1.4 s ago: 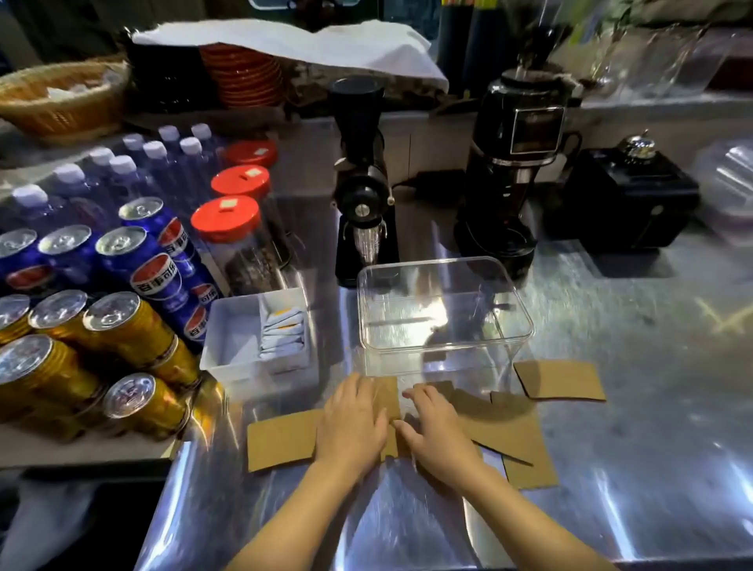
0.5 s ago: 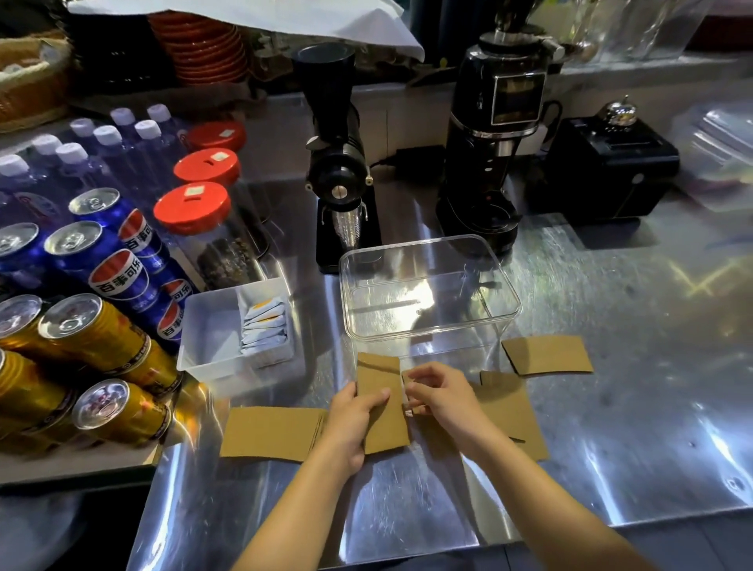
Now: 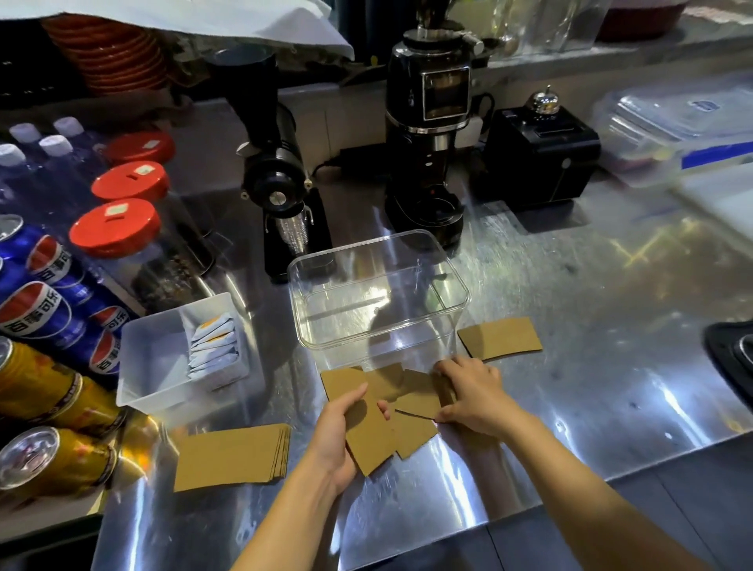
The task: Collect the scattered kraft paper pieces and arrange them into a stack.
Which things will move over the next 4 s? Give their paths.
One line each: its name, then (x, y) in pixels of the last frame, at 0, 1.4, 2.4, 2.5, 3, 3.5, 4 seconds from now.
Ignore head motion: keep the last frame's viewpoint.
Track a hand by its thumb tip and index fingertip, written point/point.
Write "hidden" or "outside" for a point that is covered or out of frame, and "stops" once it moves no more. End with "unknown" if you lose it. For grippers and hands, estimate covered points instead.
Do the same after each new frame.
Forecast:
kraft paper sleeve bundle: (360, 421) (393, 421) (403, 427) (402, 424) (416, 404) (430, 388) (454, 393)
kraft paper sleeve: hidden (467, 398) (418, 398) (416, 399) hidden hidden hidden
kraft paper sleeve: (500, 338) (500, 338) (500, 338) (500, 338) (492, 338) (495, 352) (485, 358)
left hand: (374, 387)/(382, 395) (406, 384)/(420, 388) (426, 396)/(444, 387) (420, 399)/(438, 387) (434, 384)/(423, 357) (435, 358)/(439, 346) (474, 371)/(455, 334)
right hand: (431, 413)/(432, 365) (450, 402)/(486, 379) (425, 383)/(431, 369) (430, 375)/(435, 366) (478, 347)/(481, 331) (496, 364)/(499, 331) (476, 343)/(473, 333)

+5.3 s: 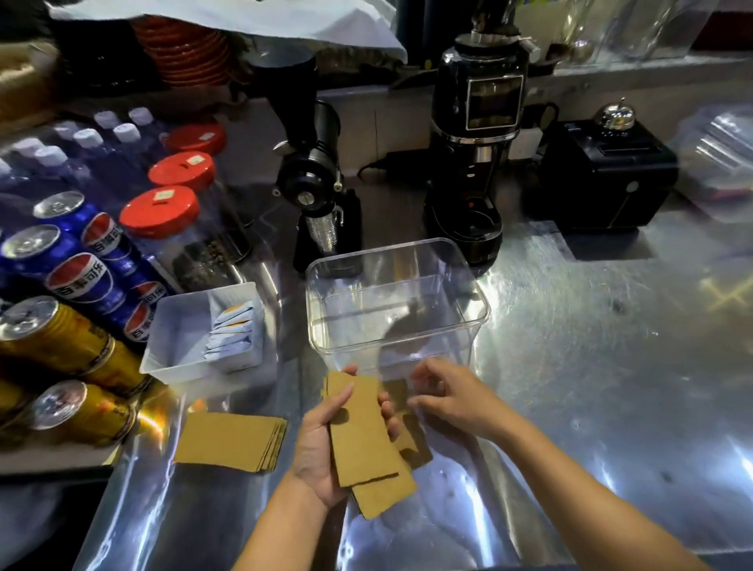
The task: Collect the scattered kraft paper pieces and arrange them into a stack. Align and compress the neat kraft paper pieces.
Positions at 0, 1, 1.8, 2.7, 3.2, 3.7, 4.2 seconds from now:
kraft paper sleeve bundle: (365, 441) (321, 452) (326, 502) (393, 429) (393, 425) (395, 430) (385, 419)
kraft paper sleeve: (407, 426) (406, 419) (320, 484) hidden hidden hidden hidden
left hand: (369, 390)/(372, 364) (318, 398)/(337, 393) (363, 441)/(398, 446) (363, 397)/(374, 413) (363, 392)/(375, 396) (382, 433)/(373, 419) (353, 429)/(356, 415)
right hand: (406, 400)/(409, 381) (423, 373)/(431, 364) (357, 445)/(349, 416) (414, 399)/(416, 421) (422, 397)/(418, 412) (423, 398)/(423, 417) (426, 430)/(424, 417)

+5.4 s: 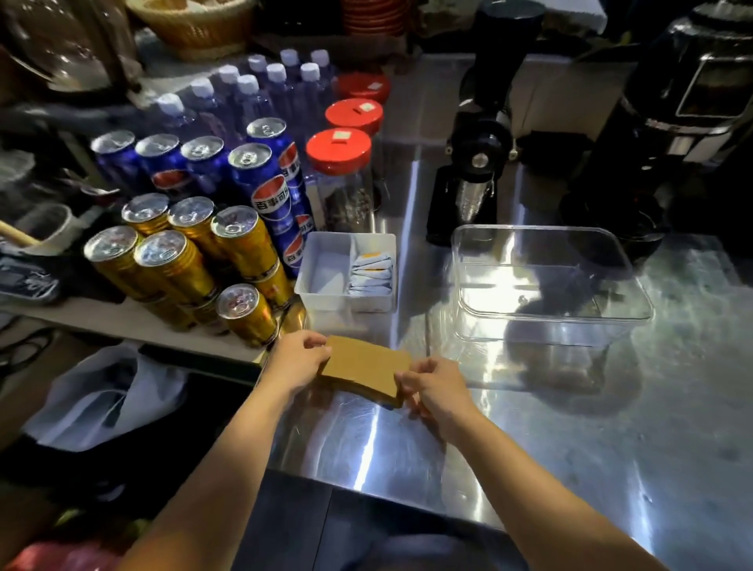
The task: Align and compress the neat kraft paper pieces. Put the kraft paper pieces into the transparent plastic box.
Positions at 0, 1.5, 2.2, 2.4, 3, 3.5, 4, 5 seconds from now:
kraft paper sleeve bundle: (364, 366) (446, 363) (440, 372) (440, 362) (429, 365) (436, 363) (439, 360) (534, 252)
left hand: (332, 347)/(326, 338) (433, 358)/(412, 314) (413, 341)/(424, 344) (413, 329)/(418, 339) (415, 387)/(412, 338) (401, 377)/(406, 346) (405, 375)/(410, 341) (503, 259)/(494, 246)
right hand: (394, 374)/(404, 379) (465, 356)/(480, 327) (473, 348)/(458, 350) (472, 343)/(458, 353) (473, 347)/(460, 360) (452, 363)/(471, 335) (466, 384)/(471, 352) (564, 252)/(564, 246)

